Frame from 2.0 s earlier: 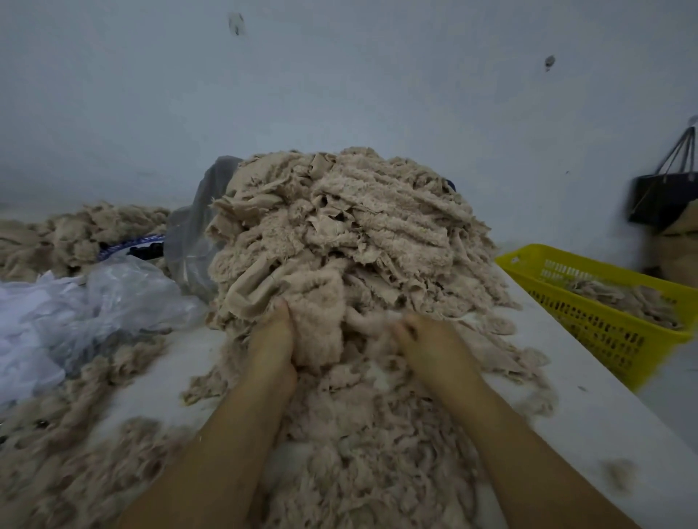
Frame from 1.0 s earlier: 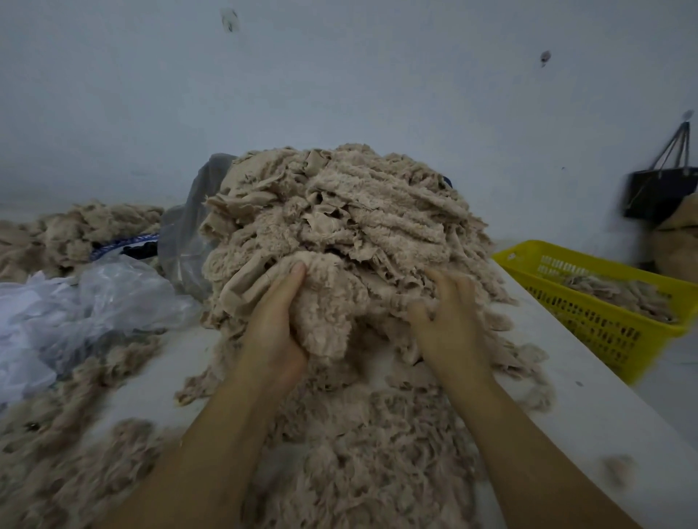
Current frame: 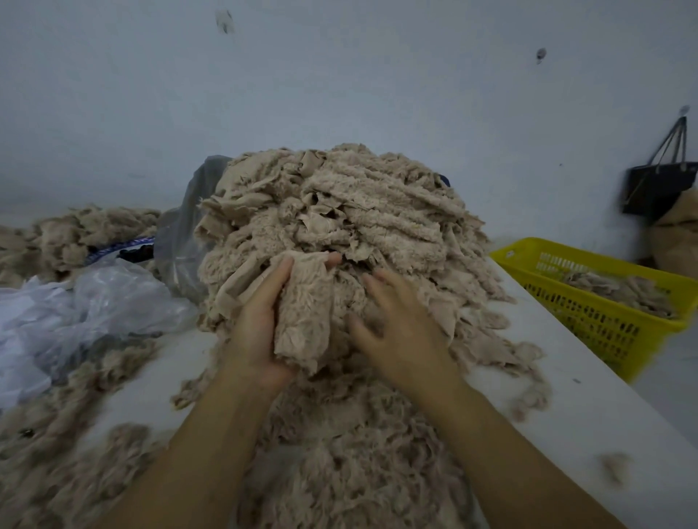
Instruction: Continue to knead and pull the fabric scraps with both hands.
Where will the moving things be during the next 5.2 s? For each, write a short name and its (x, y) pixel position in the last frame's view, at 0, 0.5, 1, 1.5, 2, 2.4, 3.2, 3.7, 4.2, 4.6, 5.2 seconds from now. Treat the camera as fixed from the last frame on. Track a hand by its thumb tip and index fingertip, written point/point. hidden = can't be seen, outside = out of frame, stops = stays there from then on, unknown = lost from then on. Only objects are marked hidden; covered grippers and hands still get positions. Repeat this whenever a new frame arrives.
beige fuzzy fabric piece: (306, 311) (324, 314) (353, 325) (318, 300) (345, 319) (271, 301) (420, 292) hidden hidden hidden hidden
beige fuzzy fabric piece: hidden hidden hidden hidden hidden hidden hidden (401, 296) (398, 329) (374, 323) (386, 325)
left hand: (294, 259)/(334, 261) (328, 279)/(356, 269) (372, 305)/(376, 303) (297, 267)/(315, 267) (335, 281)/(360, 303) (271, 281)/(292, 278) (348, 287)/(377, 297) (355, 307)/(380, 329) (272, 282)/(294, 294) (356, 292)/(380, 304) (356, 286)/(382, 324)
right hand: (347, 310)/(357, 271) (353, 321)/(351, 324) (369, 291)/(356, 306) (442, 266)/(420, 303) (352, 302)/(363, 325) (434, 268)/(433, 310) (413, 298)/(406, 302) (407, 294)/(413, 316) (400, 282)/(407, 310) (384, 288)/(365, 289) (386, 279)/(372, 286)

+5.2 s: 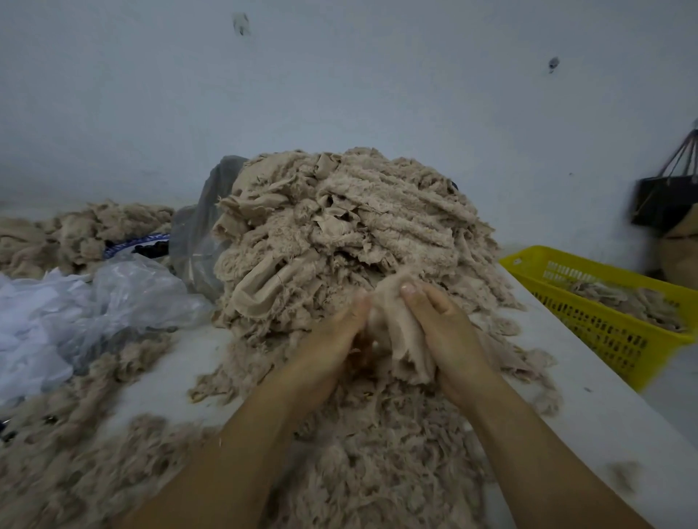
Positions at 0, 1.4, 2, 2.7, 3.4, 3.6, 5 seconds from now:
beige fuzzy fabric piece: (401, 327) (382, 303) (402, 325) (374, 324) (390, 334) (388, 331) (407, 352)
left hand: (374, 287)/(398, 326) (317, 266)/(347, 294) (377, 302)/(391, 312) (344, 311)/(372, 283) (386, 316)/(363, 331) (377, 323)/(388, 324) (395, 380)/(353, 389)
right hand: (402, 281)/(389, 288) (415, 287)/(406, 311) (457, 276)/(435, 284) (405, 286)/(380, 299) (408, 291)/(416, 313) (412, 292)/(418, 318) (418, 312)/(422, 327)

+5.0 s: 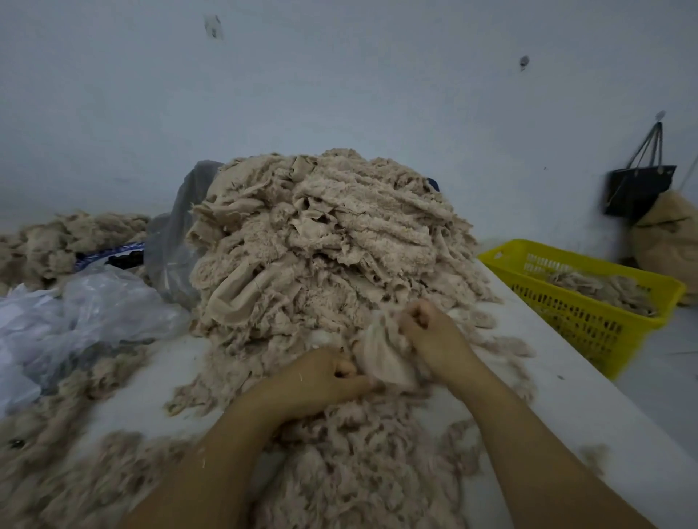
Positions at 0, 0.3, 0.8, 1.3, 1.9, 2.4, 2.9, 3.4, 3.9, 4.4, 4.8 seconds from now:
beige fuzzy fabric piece: (386, 351) (377, 322) (338, 323) (309, 311) (300, 328) (334, 324) (358, 339) (351, 351) (343, 329) (570, 329) hidden
left hand: (375, 380)/(333, 391) (354, 310)/(350, 344) (316, 290)/(329, 293) (300, 294)/(312, 286) (279, 279)/(298, 287) (303, 283)/(334, 287) (337, 298)/(354, 313) (310, 289)/(343, 299) (333, 278)/(370, 301) (377, 340)/(389, 360) (291, 297)/(310, 313)
right hand: (396, 311)/(400, 326) (405, 283)/(395, 288) (391, 276)/(370, 303) (373, 292)/(389, 326) (406, 287)/(408, 331) (377, 289)/(375, 314) (376, 284)/(366, 306) (374, 288)/(354, 308) (318, 329)/(327, 314) (410, 299)/(389, 316) (362, 311)/(347, 341)

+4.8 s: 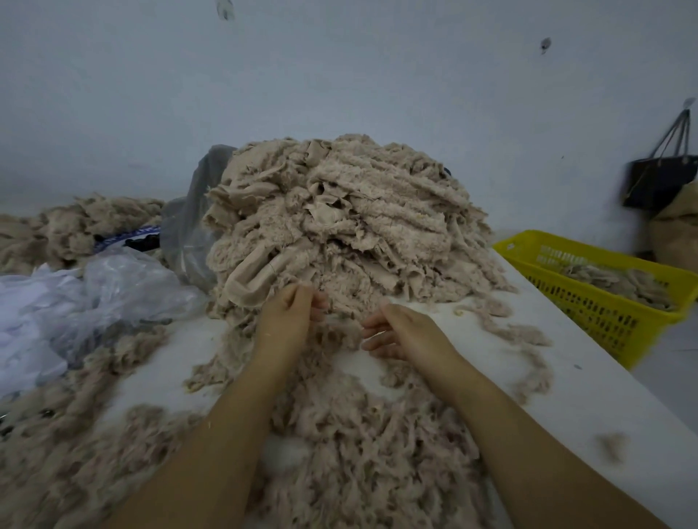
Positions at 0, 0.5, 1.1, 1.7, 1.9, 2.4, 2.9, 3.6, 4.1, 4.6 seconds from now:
beige fuzzy fabric piece: (347, 294) (353, 300) (342, 289) (338, 285) (360, 296) (375, 302) (362, 330) (333, 311) (328, 299) (350, 308)
left hand: (307, 281)/(326, 297) (345, 291)/(349, 302) (355, 287)/(375, 310) (348, 283)/(365, 303) (388, 329)/(389, 360) (339, 286)/(361, 291) (338, 283)/(361, 289) (281, 277)/(298, 287) (287, 270)/(339, 270) (301, 272)/(316, 285)
right hand: (378, 295)/(361, 325) (324, 363)/(336, 349) (375, 300)/(376, 308) (351, 318)/(342, 330) (368, 286)/(356, 293) (414, 277)/(420, 265) (395, 272)/(382, 299) (434, 289)/(424, 286) (328, 320)/(333, 323) (401, 277)/(400, 310)

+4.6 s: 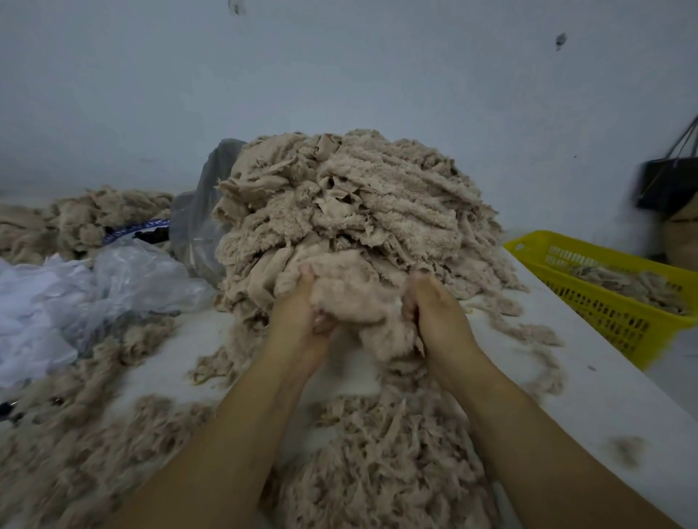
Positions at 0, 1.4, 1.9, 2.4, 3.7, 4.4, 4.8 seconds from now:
beige fuzzy fabric piece: (360, 303) (341, 294) (360, 306) (375, 307) (350, 309) (385, 305) (374, 328)
left hand: (310, 267)/(325, 279) (314, 267)/(335, 269) (343, 272)/(360, 271) (322, 270)/(309, 244) (335, 270)/(356, 279) (381, 286)/(397, 290) (368, 282)/(383, 296)
right hand: (412, 273)/(410, 306) (351, 341)/(348, 338) (379, 285)/(381, 314) (422, 263)/(390, 270) (359, 299)/(380, 342) (386, 265)/(382, 290) (369, 290)/(384, 313)

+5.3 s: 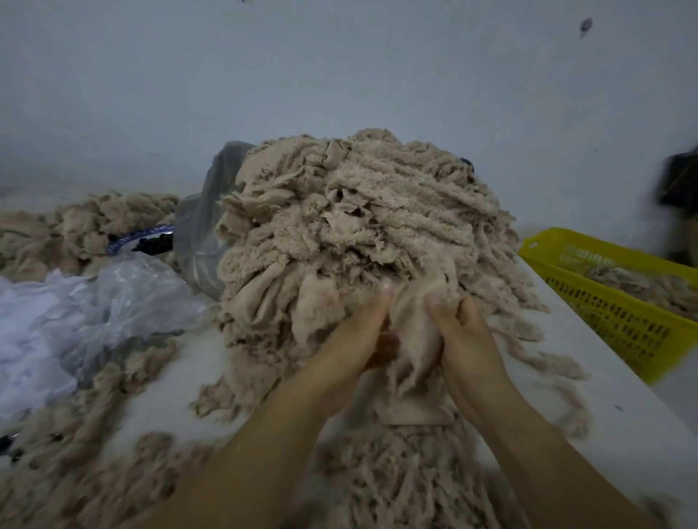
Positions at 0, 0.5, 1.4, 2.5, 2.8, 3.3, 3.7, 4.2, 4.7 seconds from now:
beige fuzzy fabric piece: (418, 327) (430, 343) (411, 345) (475, 320) (577, 319) hidden hidden hidden hidden
beige fuzzy fabric piece: (260, 297) (260, 297) (260, 297) (260, 297) (256, 278) (402, 310) (362, 307) (350, 310) (387, 350)
left hand: (397, 274)/(421, 311) (423, 320)/(427, 331) (398, 299)/(415, 315) (354, 296)/(368, 308) (279, 284)/(271, 286) (442, 358)/(434, 379) (356, 269)/(367, 272) (318, 245)/(328, 240) (425, 346)/(400, 365)
right hand: (427, 294)/(423, 294) (451, 284)/(457, 294) (395, 328)/(390, 330) (512, 286)/(490, 290) (513, 305)/(460, 307) (434, 301)/(413, 305) (355, 351)/(387, 379) (497, 286)/(482, 332) (390, 354)/(380, 308)

